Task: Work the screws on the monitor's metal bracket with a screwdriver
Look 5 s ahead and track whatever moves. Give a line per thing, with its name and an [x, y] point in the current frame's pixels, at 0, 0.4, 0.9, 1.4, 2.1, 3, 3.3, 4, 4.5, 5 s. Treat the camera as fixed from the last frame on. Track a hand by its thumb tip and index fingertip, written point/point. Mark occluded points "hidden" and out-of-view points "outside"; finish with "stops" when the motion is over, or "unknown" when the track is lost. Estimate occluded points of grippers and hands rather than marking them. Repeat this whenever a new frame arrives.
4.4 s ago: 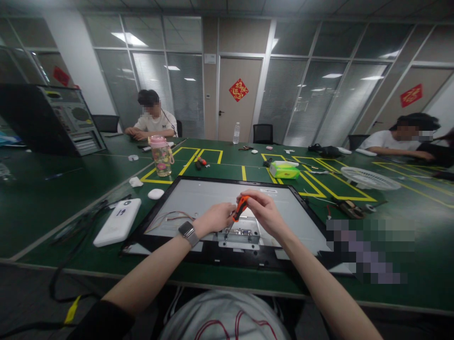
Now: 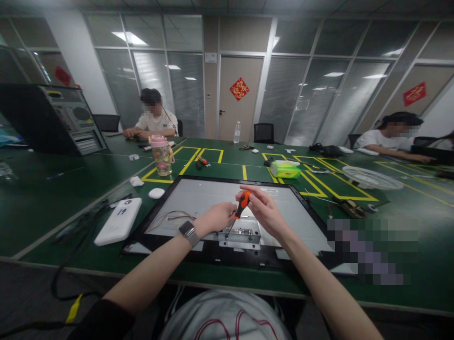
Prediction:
right hand: [250, 196]/[241, 189] [244, 202]/[239, 197] [244, 201]/[237, 192] [245, 198]/[237, 192] [248, 199]/[242, 197] [249, 199]/[241, 195] [246, 206]/[242, 200] [243, 203]/[237, 195] [245, 203]/[237, 188] [249, 201]/[238, 189]

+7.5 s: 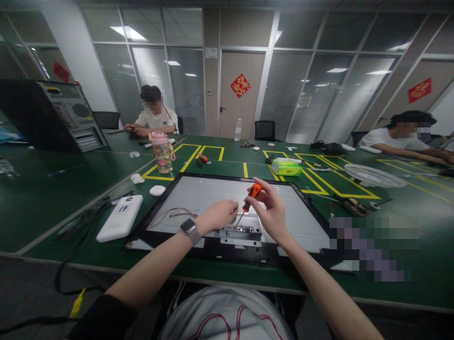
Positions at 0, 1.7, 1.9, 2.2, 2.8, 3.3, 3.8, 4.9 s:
orange and black screwdriver: [248, 203] [255, 210] [257, 210] [260, 212] [259, 208] [257, 209] stops
right hand: [248, 198]/[251, 179] [258, 192]/[249, 193] [260, 190]/[255, 193] [262, 188]/[263, 200] [264, 185]/[255, 192] [261, 189]/[256, 195] [257, 191]/[248, 188] [254, 194]/[251, 192]

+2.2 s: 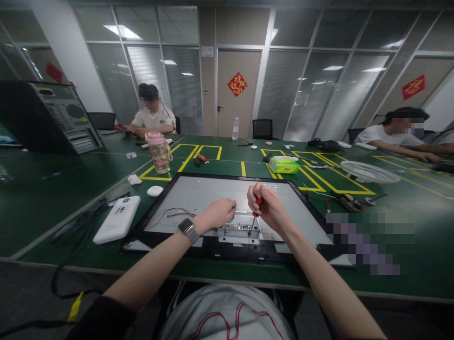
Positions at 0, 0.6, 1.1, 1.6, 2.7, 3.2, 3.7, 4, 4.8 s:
right hand: [259, 186]/[259, 199] [260, 184]/[251, 191] [258, 187]/[252, 194] [253, 190]/[245, 187] [251, 193]/[247, 191] [253, 194]/[251, 192] [254, 190]/[249, 188] [255, 188]/[246, 184] [256, 187]/[250, 185]

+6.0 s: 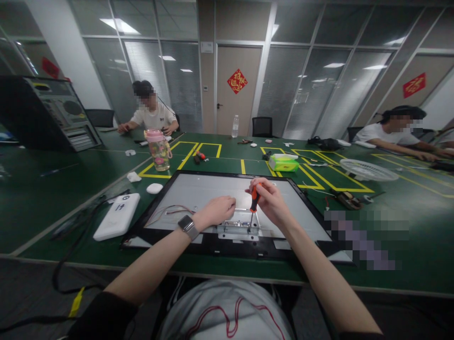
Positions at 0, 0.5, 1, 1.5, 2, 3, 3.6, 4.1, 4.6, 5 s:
right hand: [256, 186]/[253, 186] [256, 186]/[252, 185] [255, 186]/[251, 183] [257, 184]/[250, 185] [257, 185]/[250, 185] [254, 190]/[252, 188] [256, 189]/[251, 186] [251, 188]/[245, 183] [253, 188]/[247, 184] [257, 186]/[249, 183]

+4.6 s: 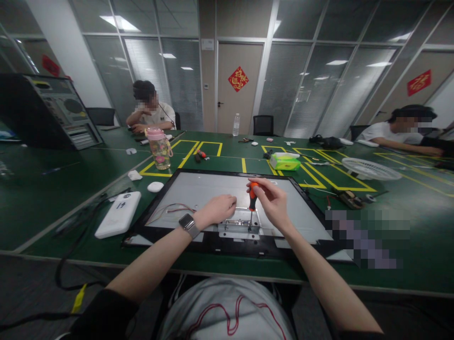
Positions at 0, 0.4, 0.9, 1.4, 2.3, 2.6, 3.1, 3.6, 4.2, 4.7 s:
right hand: [254, 187]/[249, 183] [258, 185]/[250, 182] [256, 184]/[249, 178] [258, 185]/[253, 179] [263, 184]/[252, 182] [257, 186]/[254, 184] [258, 186]/[249, 186] [252, 194]/[256, 192] [256, 189]/[249, 188] [253, 190]/[246, 187]

